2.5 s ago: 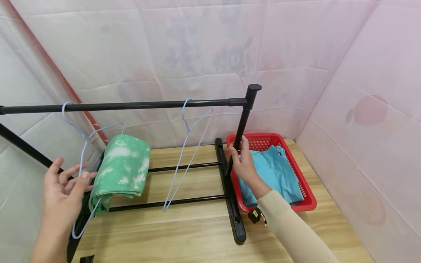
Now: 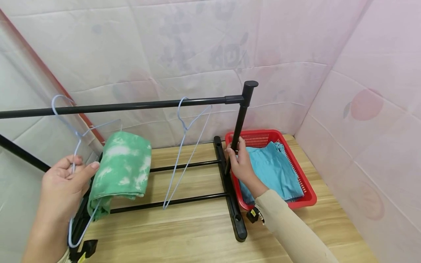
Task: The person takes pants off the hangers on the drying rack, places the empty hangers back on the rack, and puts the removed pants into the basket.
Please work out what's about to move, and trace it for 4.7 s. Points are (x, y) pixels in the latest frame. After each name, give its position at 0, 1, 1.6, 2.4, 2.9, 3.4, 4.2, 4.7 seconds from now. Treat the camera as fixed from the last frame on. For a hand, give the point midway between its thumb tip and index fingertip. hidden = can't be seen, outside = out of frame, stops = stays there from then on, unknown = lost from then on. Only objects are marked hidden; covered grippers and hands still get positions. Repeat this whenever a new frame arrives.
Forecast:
green tie-dye pants: (122, 168) (132, 182) (145, 193) (150, 191) (151, 187) (148, 192) (146, 181) (146, 181)
light blue wire hanger: (82, 153) (98, 166) (116, 174) (127, 175) (127, 174) (126, 174) (120, 173) (118, 173)
left hand: (92, 167) (106, 183) (125, 191) (137, 189) (138, 186) (137, 186) (133, 182) (130, 185)
right hand: (236, 143) (236, 145) (237, 144) (169, 213) (144, 213) (160, 204) (157, 203) (158, 193)

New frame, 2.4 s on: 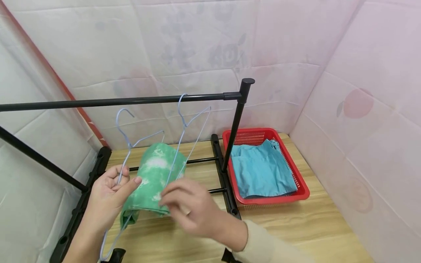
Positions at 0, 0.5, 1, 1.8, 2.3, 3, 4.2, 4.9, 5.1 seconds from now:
green tie-dye pants: (154, 178) (155, 173) (153, 177) (149, 169) (150, 169) (147, 169) (154, 164) stops
light blue wire hanger: (130, 165) (129, 164) (129, 164) (123, 162) stops
left hand: (138, 180) (139, 178) (138, 177) (135, 173) (132, 175) (136, 177) (133, 175) (132, 174) (128, 173)
right hand: (170, 201) (146, 202) (160, 195) (156, 196) (158, 186) (150, 190) (164, 173) (163, 169) (164, 167)

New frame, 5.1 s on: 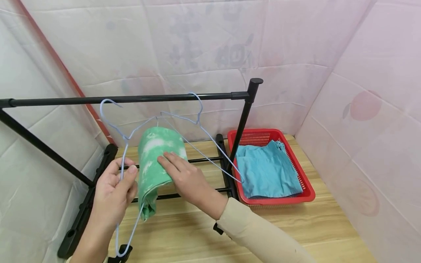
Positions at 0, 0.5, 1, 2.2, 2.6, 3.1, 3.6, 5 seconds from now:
left hand: (137, 169) (142, 169) (150, 169) (144, 165) (143, 164) (136, 167) (133, 168) (134, 172)
right hand: (170, 164) (171, 161) (173, 159) (179, 160) (179, 160) (175, 160) (173, 153) unknown

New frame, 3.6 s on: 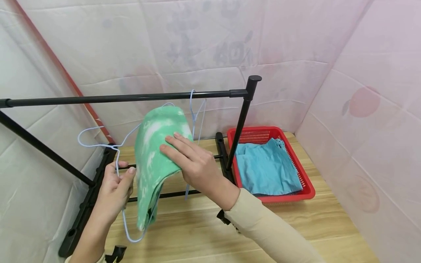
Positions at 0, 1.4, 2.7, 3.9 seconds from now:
light blue wire hanger: (126, 162) (128, 164) (107, 171) hidden
left hand: (132, 167) (134, 170) (119, 174) unknown

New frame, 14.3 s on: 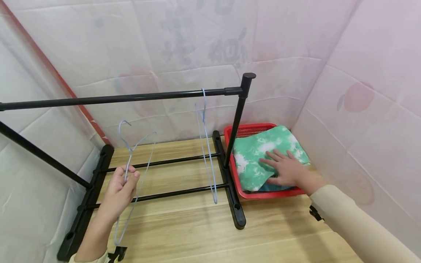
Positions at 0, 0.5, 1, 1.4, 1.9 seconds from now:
right hand: (272, 173) (253, 172) (253, 174) (261, 169) (262, 170)

